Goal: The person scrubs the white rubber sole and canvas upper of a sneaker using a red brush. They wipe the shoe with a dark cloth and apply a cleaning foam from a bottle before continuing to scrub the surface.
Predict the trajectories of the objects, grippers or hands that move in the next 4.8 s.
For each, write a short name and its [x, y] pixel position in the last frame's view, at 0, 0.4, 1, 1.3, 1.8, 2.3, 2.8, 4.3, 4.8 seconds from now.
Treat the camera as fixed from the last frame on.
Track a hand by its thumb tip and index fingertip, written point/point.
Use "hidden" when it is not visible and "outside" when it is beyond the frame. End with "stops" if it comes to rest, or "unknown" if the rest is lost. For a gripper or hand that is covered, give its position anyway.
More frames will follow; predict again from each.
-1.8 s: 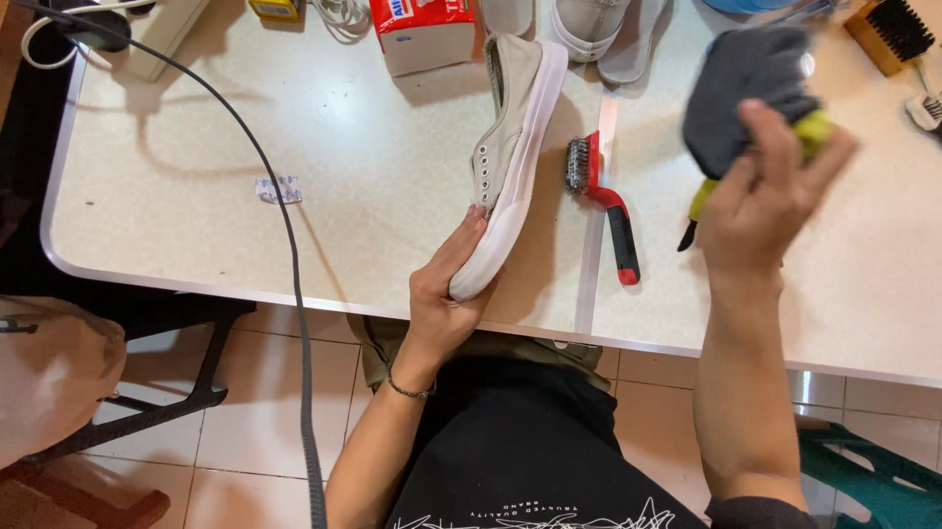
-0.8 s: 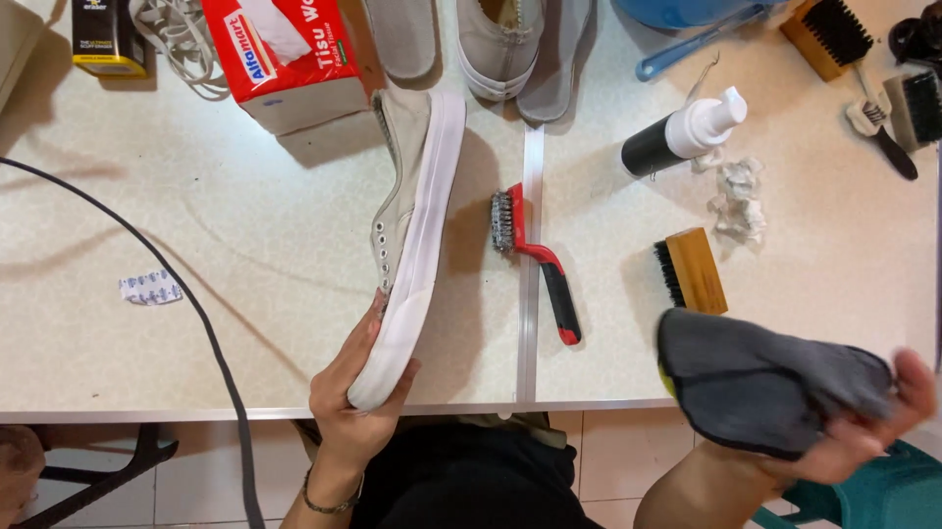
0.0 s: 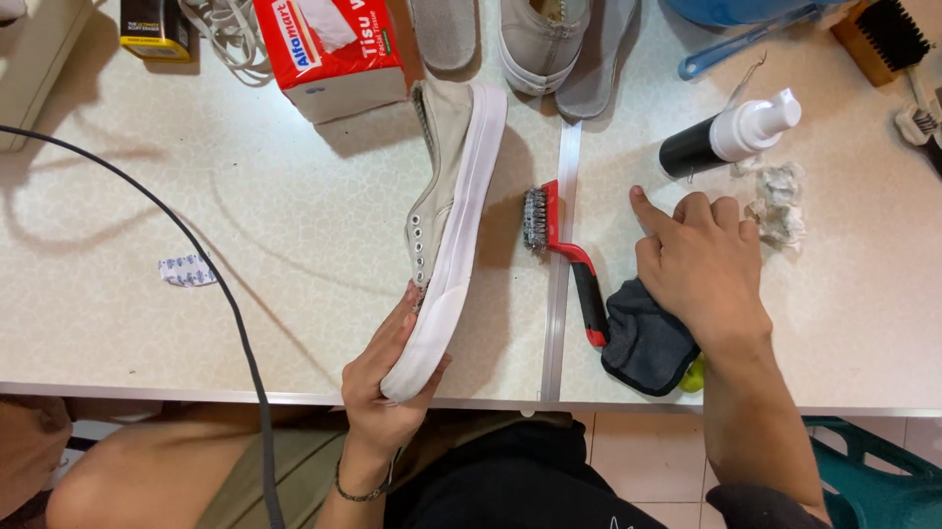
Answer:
beige canvas sneaker with red toe print: [446, 232] [446, 235] [447, 235] [446, 235] [443, 242] [448, 239] [445, 244] [457, 231] [446, 211]
red brush with black grip: [570, 251] [570, 251] [570, 251] [570, 251] [570, 251] [570, 251] [570, 251] [570, 251] [581, 271]
small crumpled tissue wad: [747, 165] [747, 165] [747, 165] [747, 165] [747, 165] [746, 160] [665, 193] [760, 171] [734, 182]
right hand: [656, 234]/[639, 191] [760, 196]/[752, 180] [750, 224]/[769, 215] [732, 275]/[766, 287] [800, 249]/[796, 244] [755, 176]/[751, 154] [667, 203]/[658, 185] [779, 187]/[782, 167] [572, 301]/[590, 272]

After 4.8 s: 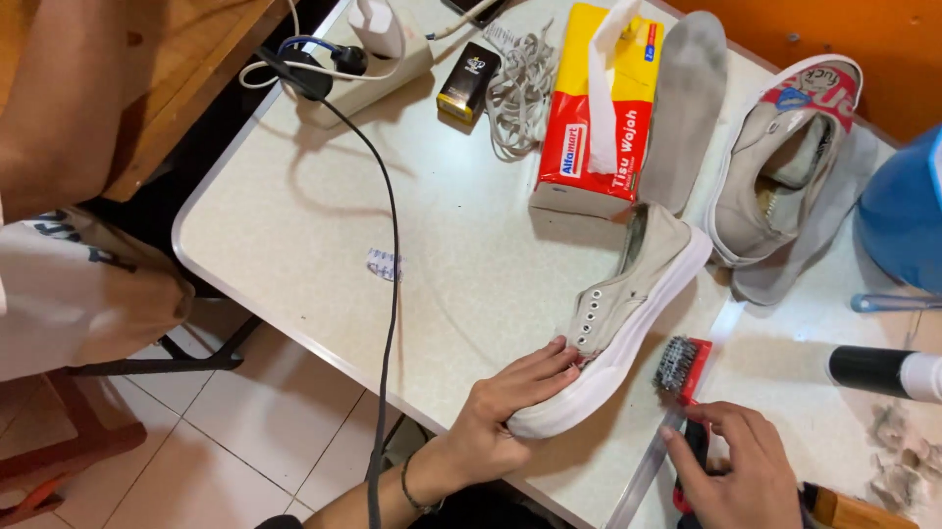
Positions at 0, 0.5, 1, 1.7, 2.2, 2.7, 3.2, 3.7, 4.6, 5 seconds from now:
beige canvas sneaker with red toe print: [626, 316] [617, 310] [601, 283] [608, 289] [608, 292] [610, 296] [620, 298] [619, 282] [626, 277] [628, 274]
dark grey and yellow cloth: [729, 505] [729, 505] [729, 505] [729, 505] [724, 491] [695, 397] [717, 381] stops
red brush with black grip: [689, 411] [703, 389] [729, 370] [762, 332] stops
black and white foam pump bottle: [898, 373] [898, 373] [898, 373] [898, 373] [898, 373] [898, 373] [898, 373] [881, 344] [630, 394] [661, 364]
left hand: [561, 425]/[576, 372] [564, 413]/[569, 355] [550, 389]/[557, 324] [567, 389]/[563, 334] [571, 397]/[565, 339] [571, 401]/[565, 343] [546, 397]/[576, 340] [571, 379]/[561, 313] [563, 362]/[576, 342] [578, 361]/[579, 340]
right hand: [671, 435]/[696, 416] [700, 393]/[708, 377] [737, 387]/[733, 353] [762, 371]/[806, 344] [704, 496]/[763, 460] [733, 399]/[707, 350] [744, 404]/[819, 377] [857, 339]/[933, 334] [595, 407]/[614, 373] [613, 372]/[645, 334]

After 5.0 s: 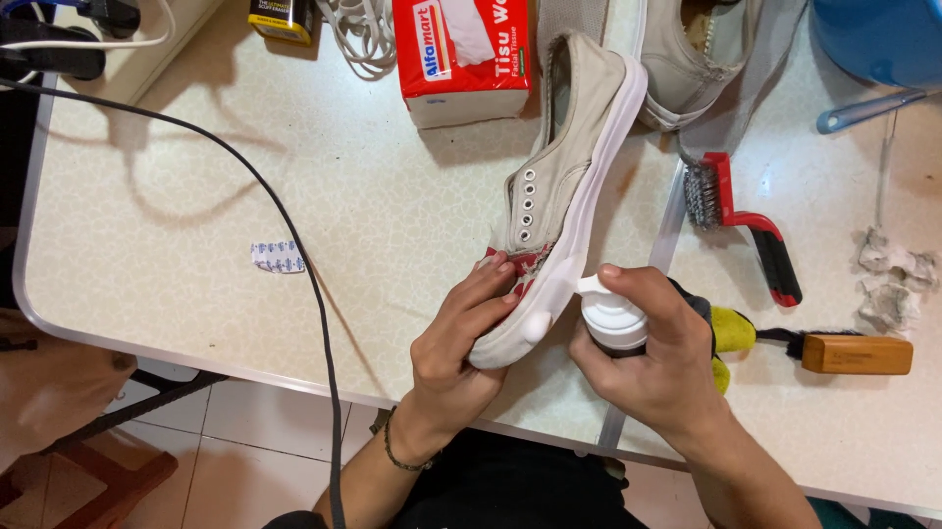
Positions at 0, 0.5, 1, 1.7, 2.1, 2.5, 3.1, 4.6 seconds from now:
beige canvas sneaker with red toe print: [562, 198] [553, 202] [554, 201] [563, 198] [565, 195] [572, 202] [574, 209] [578, 212]
red brush with black grip: [746, 219] [746, 219] [746, 219] [759, 219] [700, 275] [655, 325] [643, 313] [656, 307]
black and white foam pump bottle: [614, 313] [814, 239] [882, 190] stops
left hand: [526, 319]/[520, 297] [528, 328]/[506, 294] [535, 331]/[513, 288] [534, 323]/[517, 278] [537, 320]/[527, 278] [537, 327]/[540, 292] [526, 334]/[549, 297] [531, 339]/[554, 299]
right hand: [575, 311]/[597, 267] [758, 257]/[919, 195] [843, 193]/outside [764, 236]/[761, 212] [693, 285]/[688, 257] [588, 292]/[649, 320] [615, 271]/[641, 317] [620, 256]/[648, 305]

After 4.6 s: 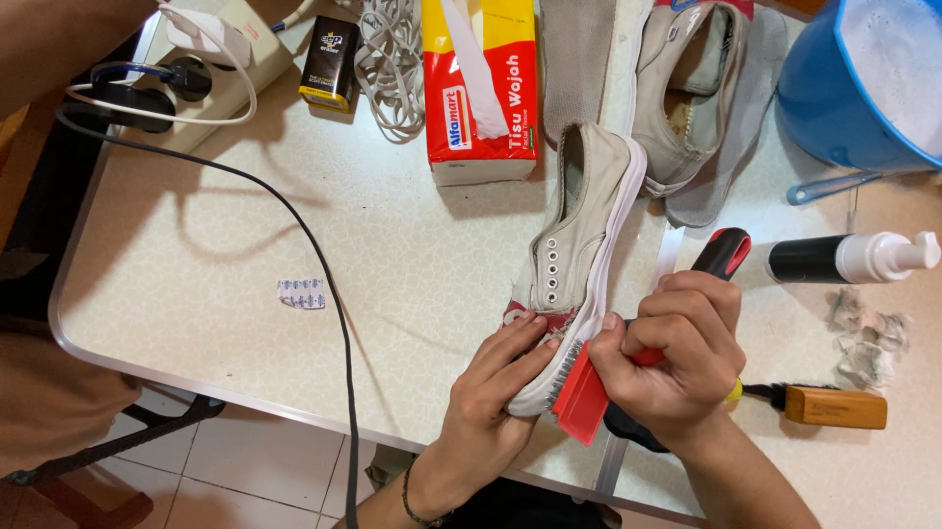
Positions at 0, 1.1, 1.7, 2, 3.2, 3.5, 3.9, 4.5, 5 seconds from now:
beige canvas sneaker with red toe print: [577, 264] [575, 268] [573, 269] [573, 277] [564, 281] [568, 282] [567, 291] [565, 275] [568, 280]
red brush with black grip: [645, 350] [662, 331] [673, 302] [656, 322] [631, 377] [625, 377] [633, 375] [646, 353] [670, 334]
left hand: [532, 379]/[555, 342] [538, 380]/[552, 343] [533, 382]/[550, 345] [535, 391]/[546, 352] [527, 398]/[536, 357] [523, 392]/[539, 356] [515, 403]/[539, 365] [533, 394]/[536, 349] [524, 403]/[544, 359]
right hand: [614, 305]/[639, 349] [644, 286]/[656, 330] [650, 273]/[661, 309] [630, 292]/[640, 329] [609, 326]/[620, 373] [607, 328]/[618, 377] [614, 321]/[629, 366] [614, 327]/[625, 367] [646, 302]/[657, 345]

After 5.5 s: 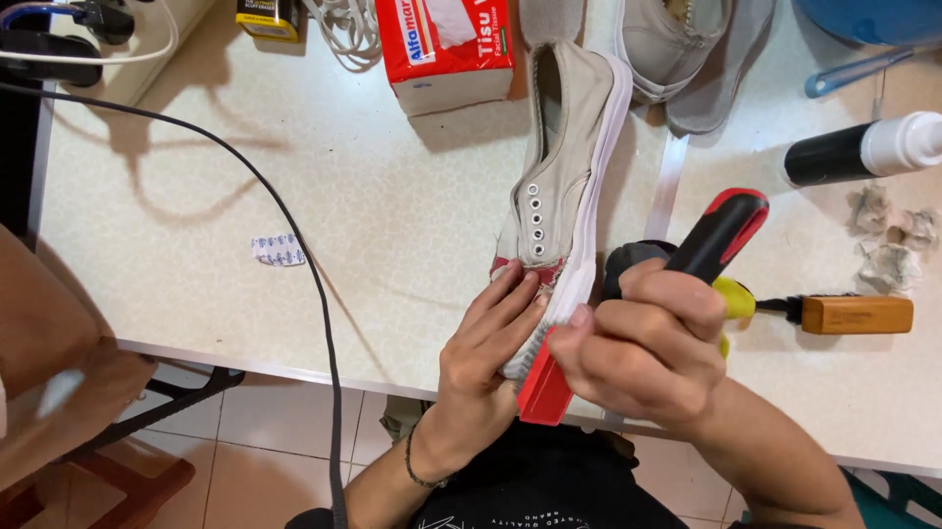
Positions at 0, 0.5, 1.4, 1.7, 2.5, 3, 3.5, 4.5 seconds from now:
red brush with black grip: [626, 320] [663, 265] [673, 229] [667, 242] [629, 281] [645, 293] [670, 243] [656, 233]
left hand: [514, 349]/[541, 301] [510, 351]/[548, 304] [534, 337]/[542, 334] [536, 334]/[541, 332] [534, 347]/[538, 341] [534, 337]/[538, 335] [524, 340]/[543, 336] [512, 340]/[528, 334]
right hand: [596, 275]/[607, 316] [631, 238]/[639, 273] [643, 213]/[654, 238] [638, 230]/[647, 254] [606, 234]/[620, 275] [613, 258]/[630, 303] [644, 217]/[654, 257] [637, 212]/[642, 246]

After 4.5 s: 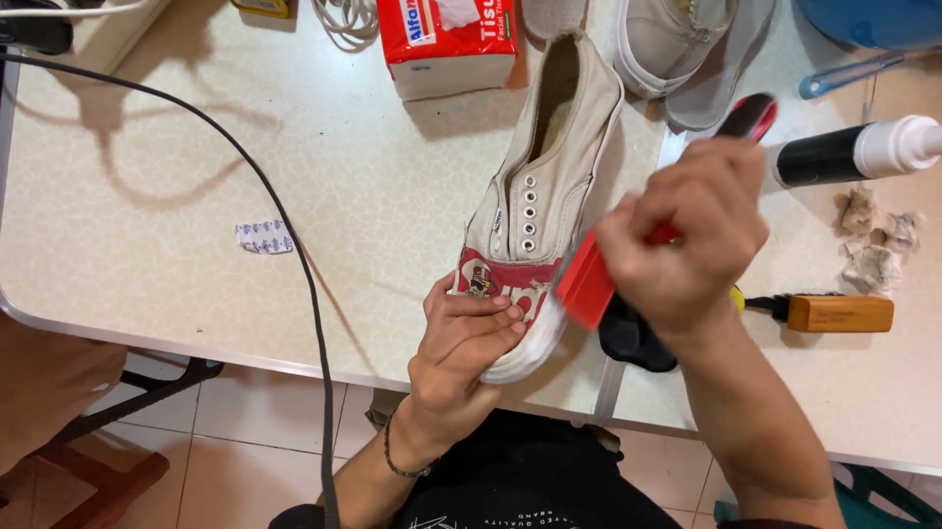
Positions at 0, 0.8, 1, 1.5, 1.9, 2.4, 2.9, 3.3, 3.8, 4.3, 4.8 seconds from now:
beige canvas sneaker with red toe print: [540, 206] [534, 213] [541, 207] [541, 206] [544, 205] [543, 195] stops
red brush with black grip: [656, 232] [635, 304] [659, 213] [616, 309] [633, 301] [634, 290] [678, 239] [643, 248] [648, 243] stops
left hand: [505, 337]/[522, 332] [525, 344]/[523, 336] [533, 346]/[529, 336] [529, 344]/[530, 336] [521, 335]/[519, 325] [527, 329]/[518, 326] [537, 326]/[521, 322] [531, 332]/[513, 273] [533, 322]/[528, 262] [539, 359]/[533, 232] [542, 345]/[538, 245]
right hand: [638, 209]/[642, 244] [598, 251]/[617, 304] [632, 204]/[639, 238] [609, 249]/[623, 310] [619, 256]/[635, 306] [615, 255]/[630, 305] [652, 204]/[667, 247] [616, 219]/[615, 229] [586, 196]/[618, 215] [626, 202]/[621, 211] [617, 202]/[616, 210]

